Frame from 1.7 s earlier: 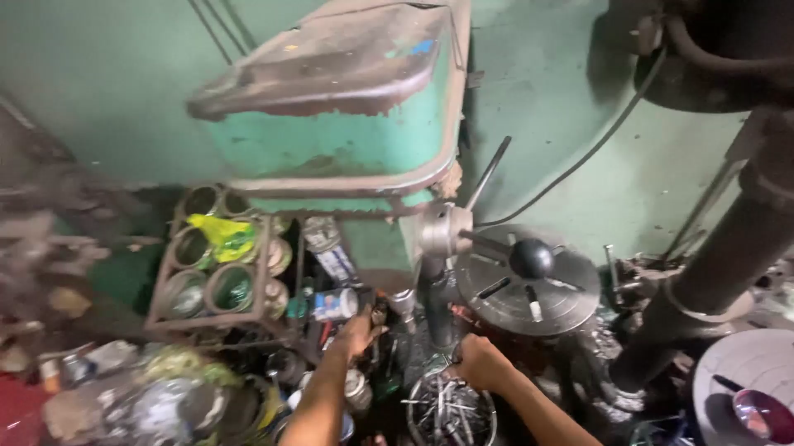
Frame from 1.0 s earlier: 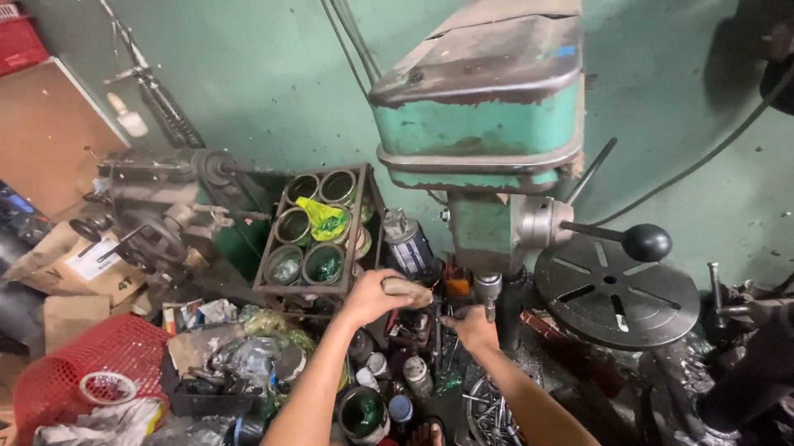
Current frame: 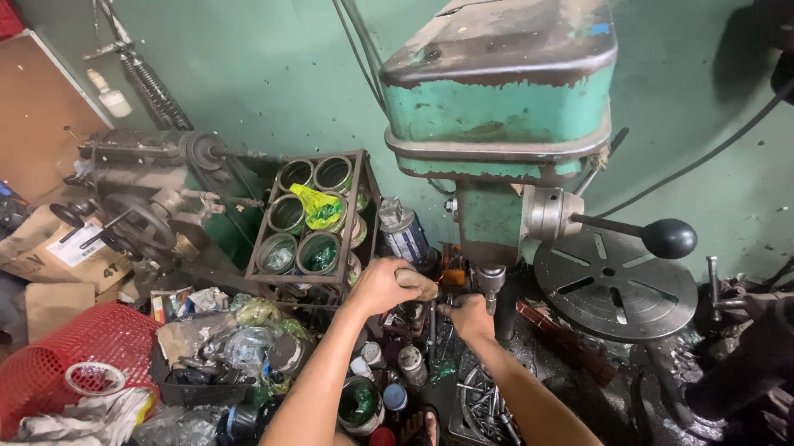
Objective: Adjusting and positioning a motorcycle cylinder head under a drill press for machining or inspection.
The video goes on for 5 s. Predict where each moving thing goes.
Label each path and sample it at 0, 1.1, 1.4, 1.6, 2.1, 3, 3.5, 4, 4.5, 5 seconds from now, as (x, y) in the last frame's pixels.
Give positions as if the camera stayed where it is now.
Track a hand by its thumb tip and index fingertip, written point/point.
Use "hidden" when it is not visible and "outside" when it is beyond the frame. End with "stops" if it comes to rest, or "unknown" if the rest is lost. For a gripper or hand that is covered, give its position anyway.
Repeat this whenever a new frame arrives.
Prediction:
finned metal motorcycle cylinder head: hidden hidden hidden hidden hidden hidden hidden (509, 404) (455, 370) (463, 368)
small dark metal bolt: hidden hidden hidden hidden hidden hidden hidden (561, 374) (492, 421) (490, 415)
right hand: (438, 311)/(451, 307) (446, 277)/(450, 280) (448, 277)/(452, 280) (448, 278)/(454, 283) (458, 285)/(462, 289) (570, 363)/(571, 364) (552, 343)/(548, 332) (566, 386)/(551, 373) (496, 435)/(488, 416) (496, 427)/(488, 415)

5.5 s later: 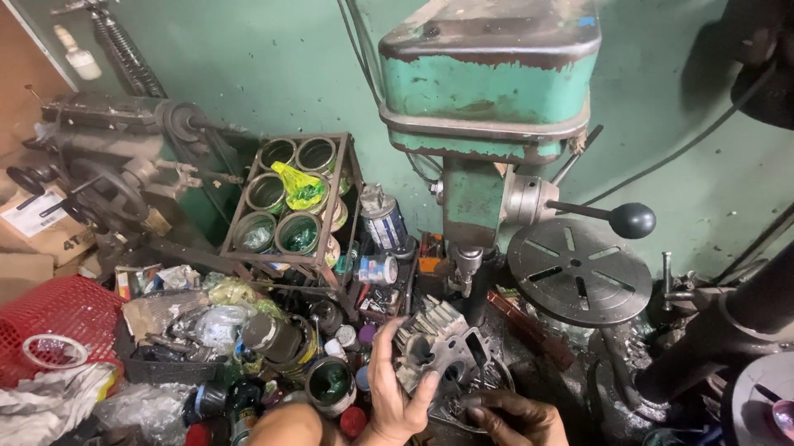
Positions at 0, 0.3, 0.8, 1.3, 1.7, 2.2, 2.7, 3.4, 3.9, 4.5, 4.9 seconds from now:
finned metal motorcycle cylinder head: (442, 353) (445, 355) (448, 356) (447, 365) (455, 373) (463, 381) (464, 390) (483, 386) (479, 346) (460, 320) (460, 318)
small dark metal bolt: (465, 401) (475, 387) (489, 375) (506, 363) (466, 394) (468, 392) hidden hidden hidden hidden hidden
left hand: (431, 375)/(399, 320) (448, 390)/(418, 328) (454, 393)/(421, 331) (418, 341)/(413, 327) (429, 336)/(415, 334) (445, 350)/(425, 331) (461, 367)/(436, 335) (467, 353)/(447, 353) (462, 312)/(460, 328) (440, 279)/(465, 299) (437, 275)/(446, 292)
right hand: (472, 413)/(465, 402) (479, 400)/(475, 390) (470, 393)/(500, 400) (508, 380)/(501, 374) (475, 408)/(461, 404) (476, 409)/(463, 407) (475, 393)/(517, 328) (514, 366)/(495, 363) (468, 353)/(511, 331) (479, 318)/(486, 302) (478, 315)/(488, 294)

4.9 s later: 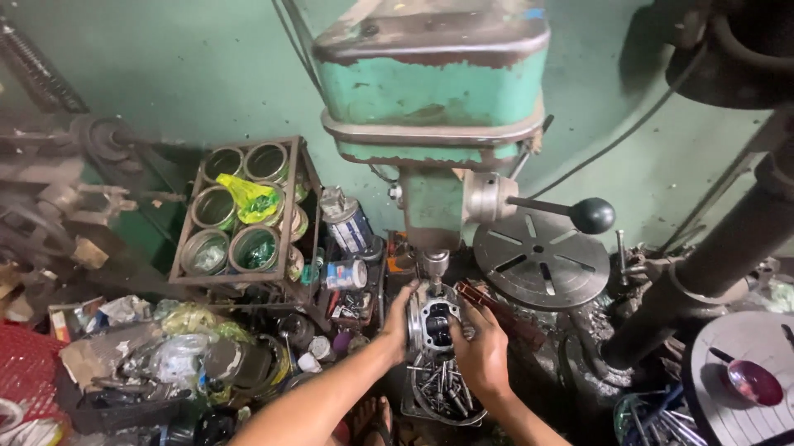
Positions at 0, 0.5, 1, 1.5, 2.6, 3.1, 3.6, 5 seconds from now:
left hand: (407, 282)/(418, 296) (421, 282)/(440, 298) (419, 280)/(436, 297) (419, 276)/(434, 294) (411, 276)/(420, 290) (426, 277)/(439, 292) (425, 280)/(446, 289) (418, 277)/(431, 295)
right hand: (452, 320)/(460, 297) (426, 286)/(429, 288) (415, 290)/(430, 285) (419, 291)/(429, 287) (416, 291)/(431, 284) (504, 328)/(506, 322) unknown

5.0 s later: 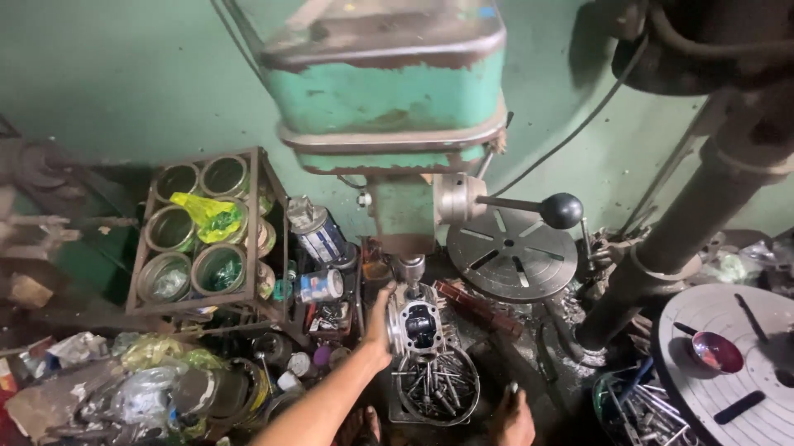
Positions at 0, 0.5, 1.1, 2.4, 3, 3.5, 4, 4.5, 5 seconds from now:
long metal T-handle wrench: (511, 378) (498, 370) (403, 374) (492, 292) (479, 283) (518, 257) hidden hidden hidden
left hand: (391, 285)/(406, 302) (384, 287)/(390, 302) (386, 287)/(400, 309) (381, 292)/(407, 302) (382, 295)/(403, 302) (383, 291)/(404, 295) (364, 258)/(352, 251) (344, 187)/(323, 173) (409, 273)/(408, 285)
right hand: (512, 380)/(515, 396) (516, 365)/(487, 356) (393, 367)/(389, 356) (504, 282)/(490, 297) (486, 281)/(484, 293) (512, 243)/(496, 262) (415, 333)/(445, 300) (436, 326)/(450, 295) (440, 323)/(454, 291)

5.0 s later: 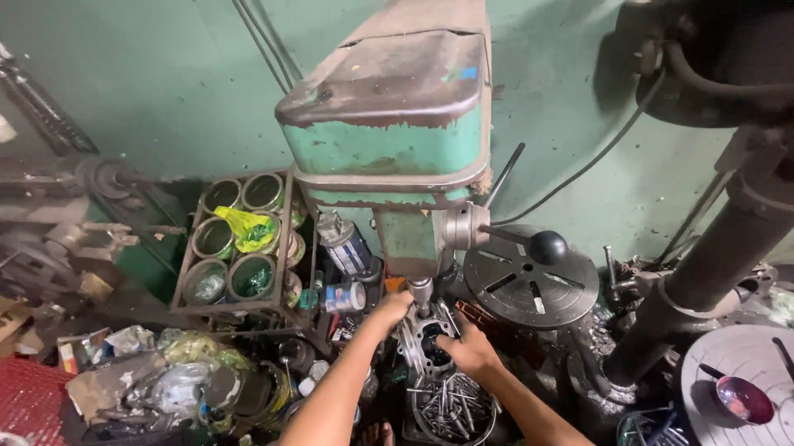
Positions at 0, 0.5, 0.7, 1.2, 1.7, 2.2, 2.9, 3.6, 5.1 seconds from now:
left hand: (417, 289)/(418, 301) (418, 285)/(421, 289) (416, 291)/(421, 309) (419, 292)/(419, 302) (415, 295)/(420, 307) (436, 293)/(429, 300) (421, 293)/(435, 292) (440, 292)/(432, 291) (432, 295)/(430, 291)

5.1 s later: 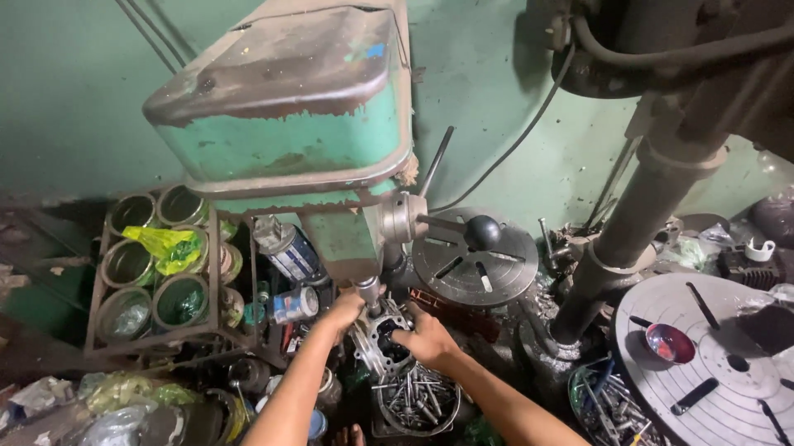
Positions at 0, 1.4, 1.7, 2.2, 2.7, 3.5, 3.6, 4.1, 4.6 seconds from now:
left hand: (381, 291)/(380, 287) (366, 296)/(365, 305) (368, 289)/(366, 304) (367, 293)/(370, 304) stops
right hand: (393, 339)/(409, 300) (387, 329)/(400, 320) stops

